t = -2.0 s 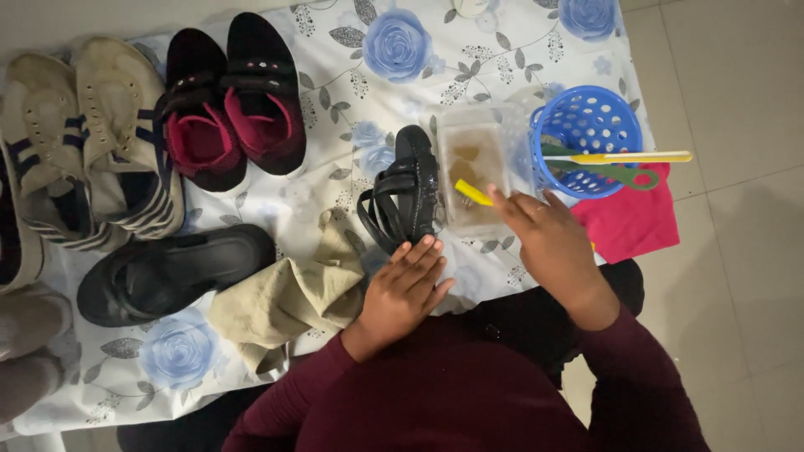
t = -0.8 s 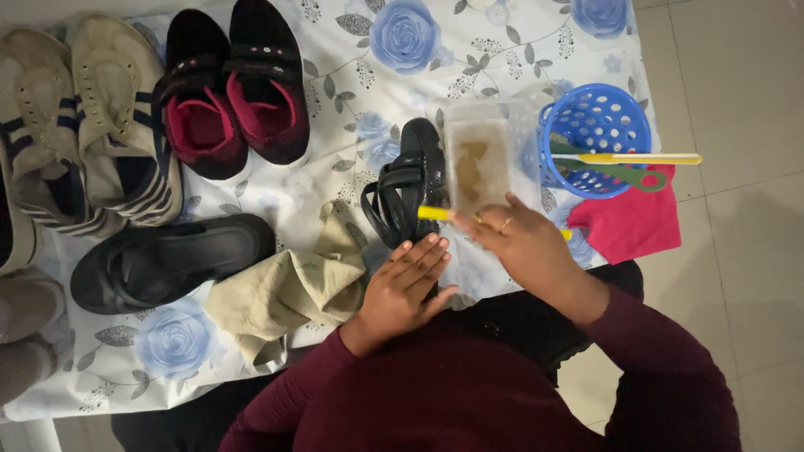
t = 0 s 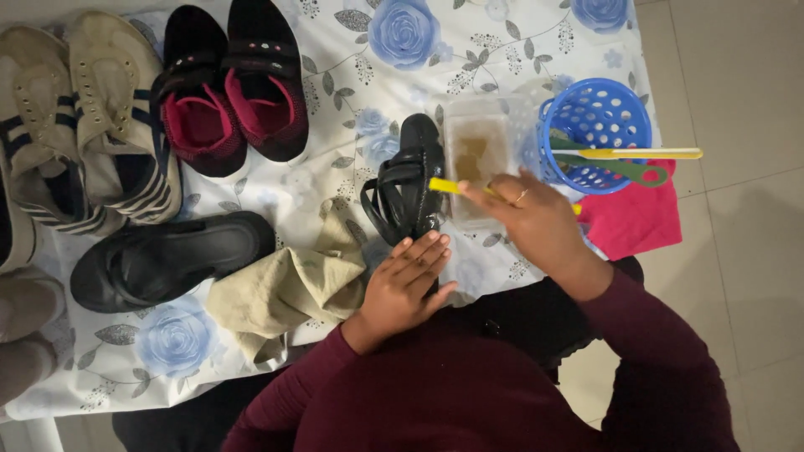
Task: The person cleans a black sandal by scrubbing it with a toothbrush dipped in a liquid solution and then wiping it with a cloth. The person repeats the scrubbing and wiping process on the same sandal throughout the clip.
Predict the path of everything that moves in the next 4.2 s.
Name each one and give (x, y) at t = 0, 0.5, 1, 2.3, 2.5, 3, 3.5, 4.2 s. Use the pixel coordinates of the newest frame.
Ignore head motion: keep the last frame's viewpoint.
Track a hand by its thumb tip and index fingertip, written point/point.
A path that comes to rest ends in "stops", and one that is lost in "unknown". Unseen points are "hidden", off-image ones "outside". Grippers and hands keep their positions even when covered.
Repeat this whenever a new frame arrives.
yellow toothbrush: (502, 196) (494, 207) (489, 226) (498, 228) (496, 251) (493, 250) (492, 254) (485, 258)
left hand: (459, 281)/(450, 253) (455, 280)/(447, 252) (457, 286)/(450, 263) (466, 295)/(409, 224) (467, 297)/(403, 222) (456, 285)/(394, 226) (459, 296)/(380, 225) (457, 300)/(374, 223)
right hand: (494, 193)/(464, 185) (485, 212)/(456, 202) (484, 227)/(450, 222) (477, 244)/(456, 221) (472, 267)/(452, 246) (473, 256)/(449, 244) (473, 261)/(452, 244) (461, 271)/(443, 253)

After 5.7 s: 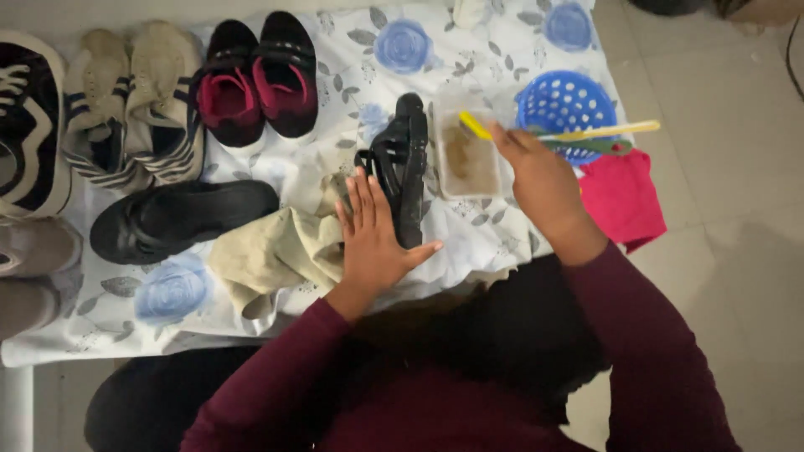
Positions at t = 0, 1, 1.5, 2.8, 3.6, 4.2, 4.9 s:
yellow toothbrush: (509, 156) (501, 162) (487, 162) (463, 178) (459, 171) (477, 175) (462, 185)
black strappy sandal: (401, 169) (399, 157) stops
left hand: (443, 248)/(371, 177) (442, 233)/(375, 162) (434, 252)/(376, 160) (426, 261)/(388, 164) (425, 259)/(380, 162) (424, 263)/(401, 169) (425, 261)/(401, 167)
right hand: (516, 168)/(493, 126) (486, 169)/(480, 142) (489, 168)/(468, 143) (449, 199)/(424, 176) (444, 203)/(420, 170) (464, 204)/(439, 184) (449, 214)/(421, 196)

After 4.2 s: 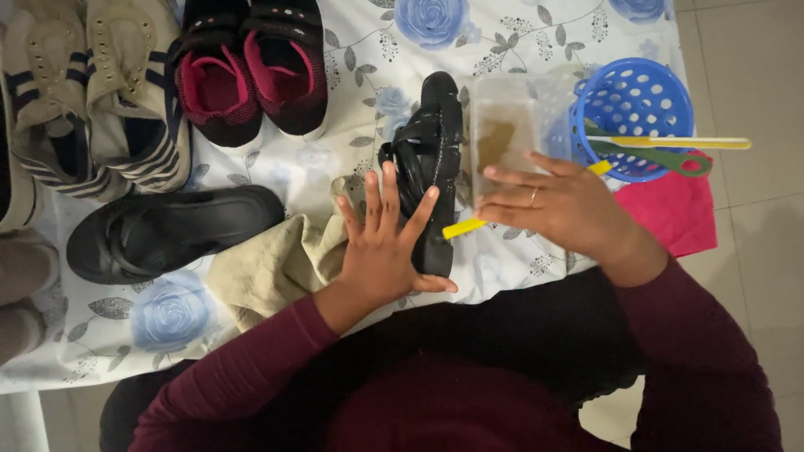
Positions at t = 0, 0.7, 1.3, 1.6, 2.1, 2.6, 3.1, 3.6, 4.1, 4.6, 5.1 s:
yellow toothbrush: (526, 200) (508, 212) (499, 226) (502, 232) (509, 228) (504, 204) (500, 227) (516, 218) (508, 225) (492, 235) (509, 209)
left hand: (455, 294)/(435, 189) (456, 292)/(436, 188) (459, 290)/(436, 188) (461, 287)/(435, 189) (461, 287)/(433, 187) (460, 291)/(409, 180) (461, 288)/(410, 181) (463, 289)/(431, 188) (462, 293)/(419, 181) stops
right hand: (506, 231)/(480, 208) (488, 241)/(459, 225) (478, 266)/(448, 247) (475, 273)/(447, 253) (479, 258)/(452, 247) (463, 220)/(446, 202) (462, 257)/(442, 235) (484, 244)/(458, 231) (471, 252)/(450, 232) (448, 265)/(435, 245) (469, 230)/(450, 214)

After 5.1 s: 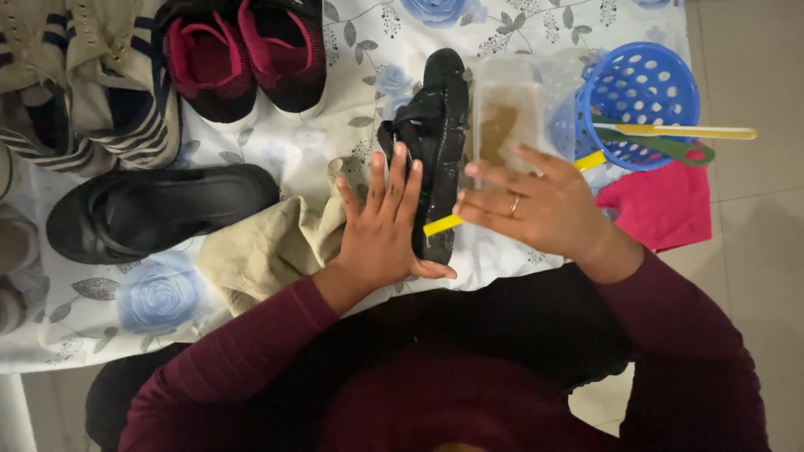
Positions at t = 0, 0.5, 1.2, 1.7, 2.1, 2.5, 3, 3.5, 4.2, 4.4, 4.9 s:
yellow toothbrush: (514, 193) (521, 209) (502, 210) (518, 210) (526, 198) (515, 197) (524, 170) (514, 197) (514, 182) (521, 168) (516, 198)
left hand: (458, 282)/(417, 162) (462, 275)/(420, 164) (461, 272)/(418, 162) (459, 278)/(421, 165) (460, 276)/(419, 165) (460, 275)/(421, 166) (458, 276)/(421, 167) (459, 273)/(420, 168) (453, 266)/(445, 182) (456, 269)/(428, 175) (458, 266)/(411, 174)
right hand: (471, 214)/(453, 197) (478, 237)/(456, 220) (459, 245)/(444, 221) (492, 234)/(465, 208) (503, 226)/(474, 197) (494, 217)/(463, 196) (496, 177)/(473, 153) (486, 213)/(457, 193) (511, 207)/(458, 173) (500, 183)/(463, 152) (481, 212)/(452, 191)

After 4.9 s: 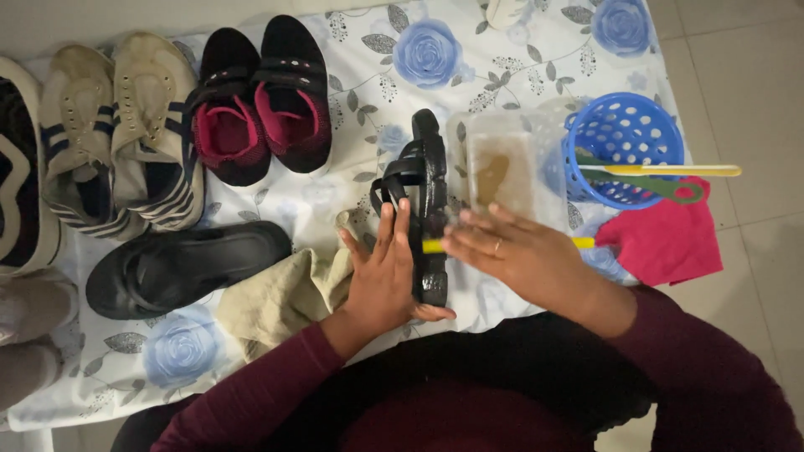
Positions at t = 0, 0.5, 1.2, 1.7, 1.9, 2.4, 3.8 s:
yellow toothbrush: (509, 245) (510, 247) (503, 227) (509, 216) (516, 219) (534, 211) (536, 193)
left hand: (459, 312)/(406, 230) (460, 307)/(407, 226) (454, 317)/(444, 230) (461, 315)/(417, 222) (462, 314)/(418, 220) (461, 319)/(445, 231) (467, 310)/(456, 232)
right hand: (477, 258)/(447, 241) (478, 266)/(449, 241) (471, 227)/(437, 211) (488, 220)/(450, 197) (489, 235)/(452, 203) (510, 215)/(464, 197) (514, 189)/(473, 169)

